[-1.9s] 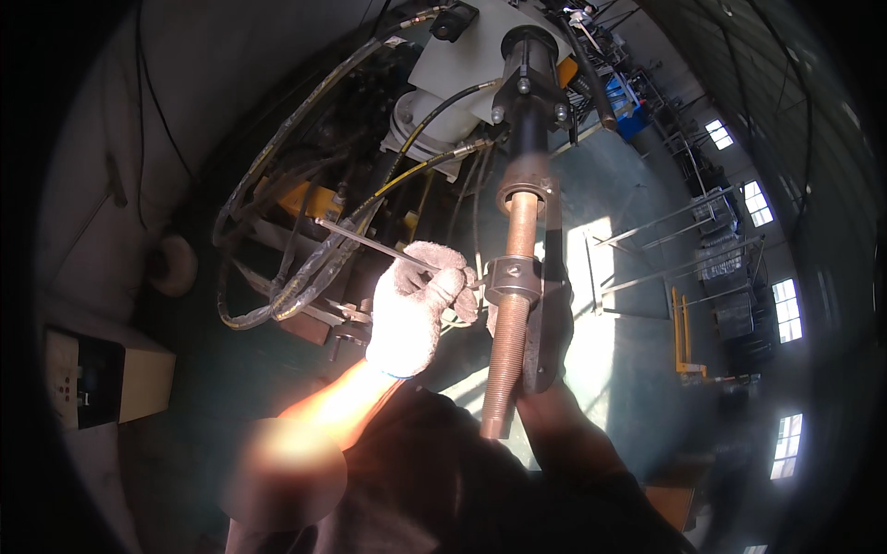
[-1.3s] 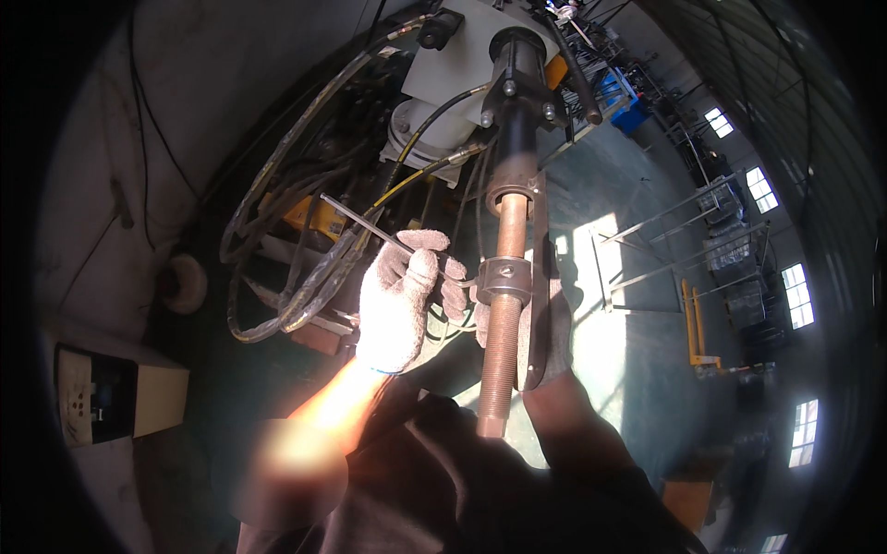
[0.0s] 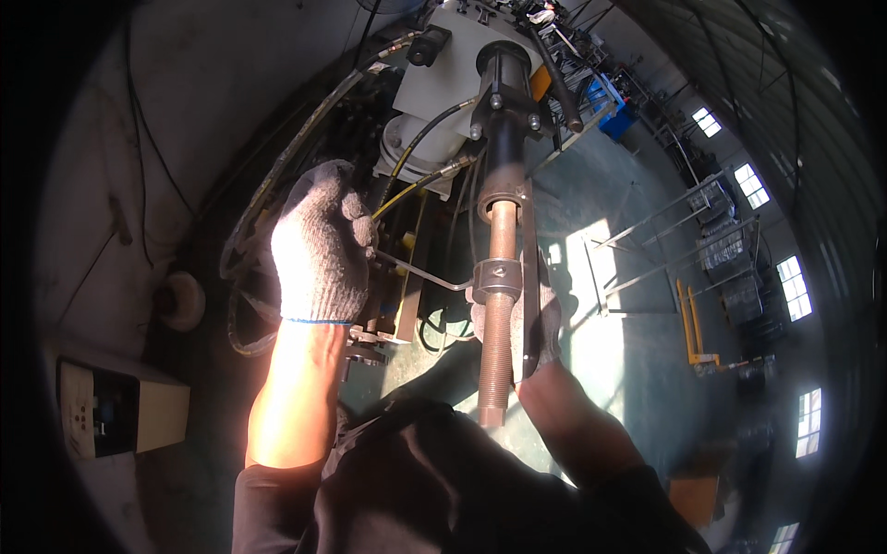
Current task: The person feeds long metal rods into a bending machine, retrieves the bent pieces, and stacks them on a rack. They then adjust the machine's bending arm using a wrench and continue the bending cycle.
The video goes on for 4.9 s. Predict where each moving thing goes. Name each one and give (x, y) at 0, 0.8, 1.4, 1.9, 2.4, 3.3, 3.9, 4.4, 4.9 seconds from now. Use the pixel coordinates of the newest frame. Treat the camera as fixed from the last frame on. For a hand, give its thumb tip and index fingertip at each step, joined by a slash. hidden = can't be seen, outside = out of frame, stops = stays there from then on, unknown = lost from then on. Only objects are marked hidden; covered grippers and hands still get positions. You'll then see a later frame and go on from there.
metal hex key: (395, 262) (401, 344) (384, 325) (396, 332) (396, 333) (397, 335) (407, 318) (383, 279) (394, 284)
left hand: (330, 167)/(352, 166) (355, 349)/(359, 343) (436, 289)/(433, 297) (451, 315)/(446, 328) (459, 298)/(449, 323) (461, 315)/(448, 325) (380, 311)/(376, 295) (337, 181)/(335, 184) (344, 210)/(351, 213)
right hand: (534, 258)/(491, 270) (529, 234)/(494, 247) (531, 242)/(488, 262) (540, 251)/(494, 266) (546, 247)/(471, 250) (523, 248)/(479, 262) (520, 245)/(483, 255) (521, 254)/(491, 259) (525, 250)/(479, 262)

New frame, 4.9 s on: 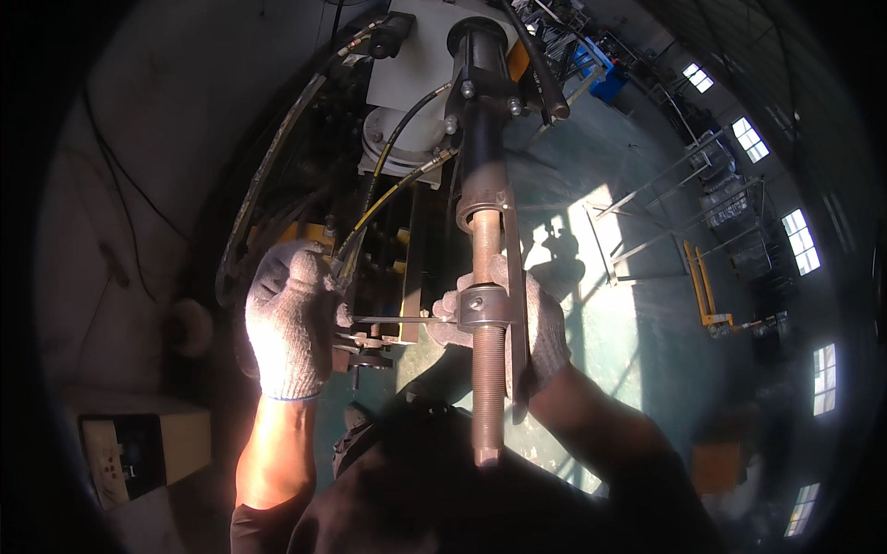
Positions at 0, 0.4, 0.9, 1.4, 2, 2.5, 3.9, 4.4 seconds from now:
metal hex key: (374, 320) (377, 337) (378, 336) (392, 338) (405, 355) (421, 393) (435, 389) (407, 367)
left hand: (308, 250)/(318, 249) (342, 324)/(354, 325) (350, 347)/(366, 329) (391, 342)/(407, 344) (403, 363)/(414, 369) (425, 358)/(448, 375) (464, 317)/(465, 322) (463, 322)/(461, 329)
right hand: (515, 260)/(465, 279) (503, 262)/(476, 274) (504, 239)/(465, 272) (503, 233)/(470, 263) (504, 233)/(467, 254) (505, 231)/(476, 254) (520, 244)/(489, 249) (513, 250)/(482, 251)

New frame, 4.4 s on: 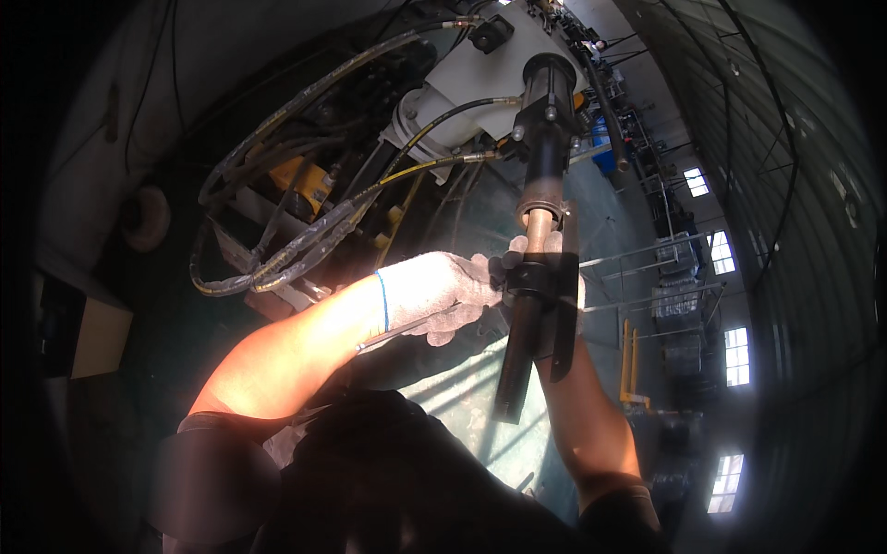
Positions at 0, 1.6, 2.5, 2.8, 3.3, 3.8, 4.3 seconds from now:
metal hex key: (423, 320) hidden hidden (420, 381) (427, 336) (435, 293) (457, 362)
left hand: (494, 294)/(489, 299) (469, 327)/(476, 332) (461, 321)/(462, 313) (444, 315)/(437, 312) (423, 346)/(412, 335) (433, 355)/(429, 347) (432, 406)/(426, 399)
right hand: (547, 251)/(519, 243) (519, 223)/(495, 233) (498, 224)/(460, 230) (434, 300)/(417, 282) (420, 284)/(417, 267) (419, 293)/(414, 287) (484, 336)/(473, 334)

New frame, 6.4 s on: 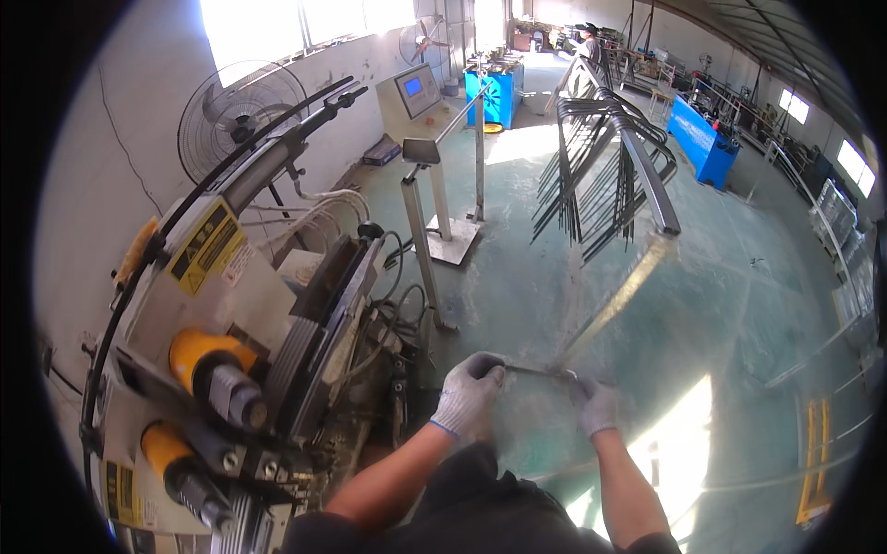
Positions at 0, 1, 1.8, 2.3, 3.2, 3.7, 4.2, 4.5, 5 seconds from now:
metal hex key: (532, 371) (563, 225) (622, 148) hidden hidden hidden hidden hidden hidden
bunch of bent metal rods: (599, 166) (599, 166) (617, 170) (609, 157) (604, 109) (586, 96) (561, 90) hidden hidden
left hand: (499, 370)/(501, 369) (475, 137)/(472, 136) (505, 129)/(505, 127) (568, 122)/(568, 114) (545, 76)/(545, 75) (535, 71)/(535, 71) (486, 79)/(484, 80) (464, 83)/(462, 88) (411, 81)/(407, 83)
right hand: (574, 386)/(577, 383) (558, 223)/(559, 226) (603, 142)/(613, 147) (596, 130)/(611, 132) (586, 97)/(595, 98) (587, 86)/(597, 89) (546, 118)/(550, 120) (502, 108)/(504, 110) (434, 109)/(435, 110)

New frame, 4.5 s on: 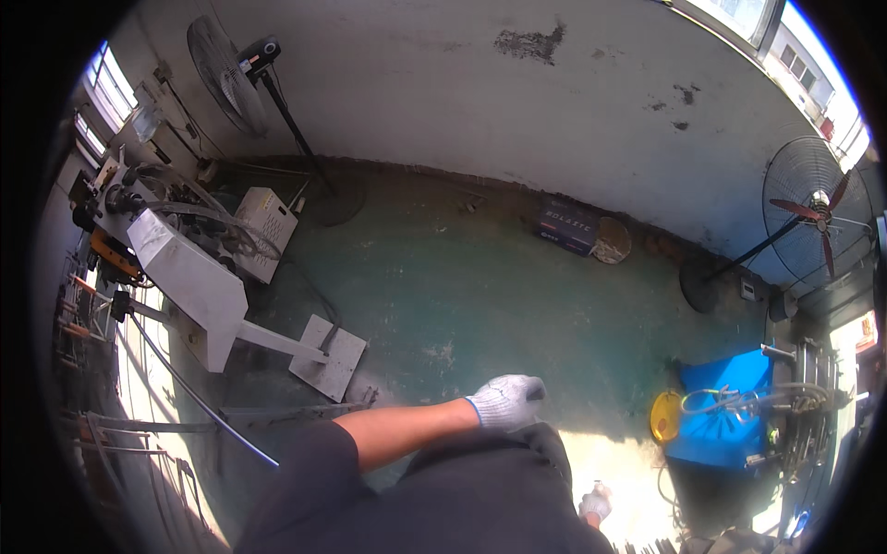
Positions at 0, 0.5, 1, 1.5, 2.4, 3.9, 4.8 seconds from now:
metal hex key: hidden hidden hidden (255, 194) (158, 215) (139, 224) (141, 221)
left hand: (541, 403)/(539, 396) (463, 212)/(460, 208) (229, 145)/(226, 144) (127, 188)/(117, 206) (128, 204)/(129, 221) stops
right hand: (599, 483)/(595, 484) (590, 307)/(590, 311) (390, 177)/(393, 183) (254, 192)/(258, 199) (159, 209)/(156, 219) (135, 222)/(132, 225) (140, 219)/(139, 227)

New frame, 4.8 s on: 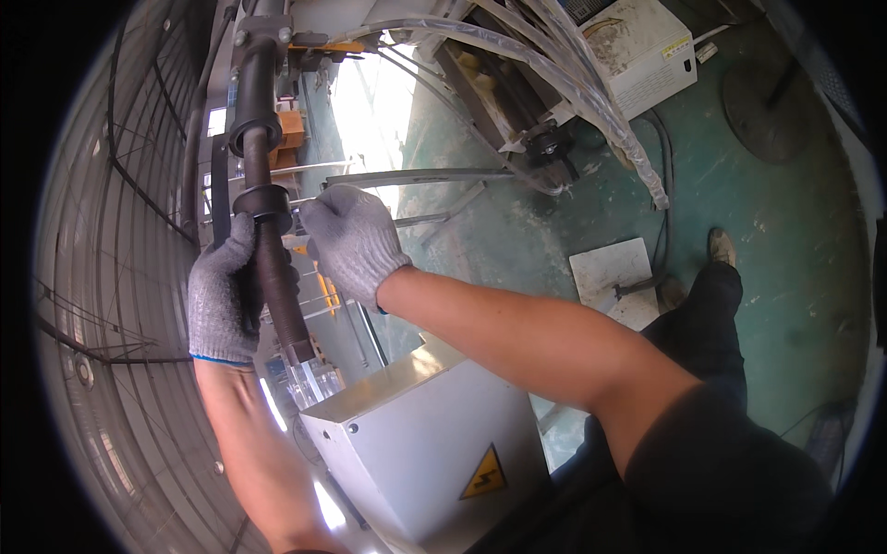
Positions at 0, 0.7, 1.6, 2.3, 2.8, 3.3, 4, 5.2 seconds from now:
metal hex key: (313, 202) (339, 245) (352, 239) hidden hidden hidden (419, 248) (381, 245)
left hand: (241, 208)/(268, 228) (247, 206)/(275, 220) (268, 231)/(276, 234) (275, 244)/(282, 239) (210, 276)/(297, 262) (273, 256)/(317, 234) (281, 265)/(326, 252) (264, 255)/(325, 227)
right hand: (307, 207)/(314, 227) (325, 255)/(339, 247) (331, 254)/(338, 243) (351, 257)/(334, 242) (358, 264)/(362, 270) (332, 252)/(329, 266) (355, 225)/(355, 224) (344, 228)/(346, 247)

